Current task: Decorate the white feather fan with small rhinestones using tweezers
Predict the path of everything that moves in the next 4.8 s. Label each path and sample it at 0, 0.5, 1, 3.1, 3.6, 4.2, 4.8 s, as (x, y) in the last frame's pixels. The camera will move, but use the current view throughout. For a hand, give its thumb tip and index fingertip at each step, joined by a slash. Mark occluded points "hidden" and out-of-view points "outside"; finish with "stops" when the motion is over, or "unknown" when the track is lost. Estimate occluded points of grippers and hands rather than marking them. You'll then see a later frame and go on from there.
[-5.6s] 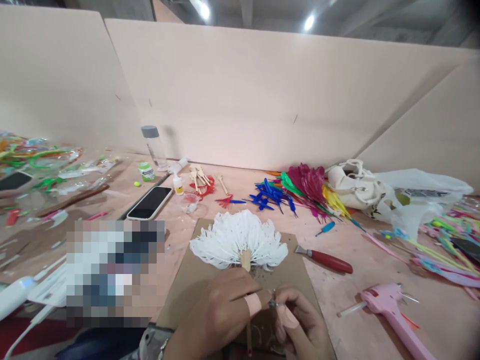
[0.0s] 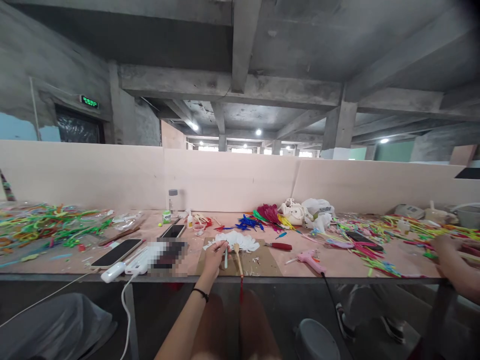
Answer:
metal tweezers: (226, 259) (227, 259) (227, 258) (235, 267) stops
pink hot glue gun: (310, 261) (310, 261) (310, 261) (260, 252) stops
left hand: (229, 241)/(228, 239) (229, 242)/(230, 240) (230, 241)/(230, 239) (235, 251)/(237, 250) stops

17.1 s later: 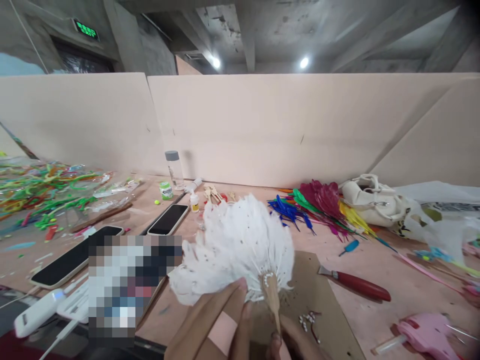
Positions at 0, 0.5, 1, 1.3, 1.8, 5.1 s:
metal tweezers: hidden (235, 309) (250, 318) (252, 324) (254, 326) (276, 337)

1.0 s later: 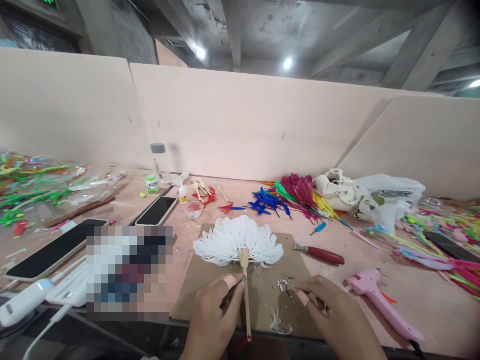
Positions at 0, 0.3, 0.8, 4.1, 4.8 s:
metal tweezers: (238, 285) (240, 289) (241, 291) (259, 297) (261, 289)
left hand: (242, 282)/(249, 282) (247, 288)/(248, 286) (250, 291)/(248, 286) (264, 292)/(270, 307) (261, 294)/(269, 277)
right hand: (302, 291)/(293, 292) (300, 297)/(289, 297) (298, 295)/(286, 293) (308, 292)/(305, 300) (302, 294)/(300, 299)

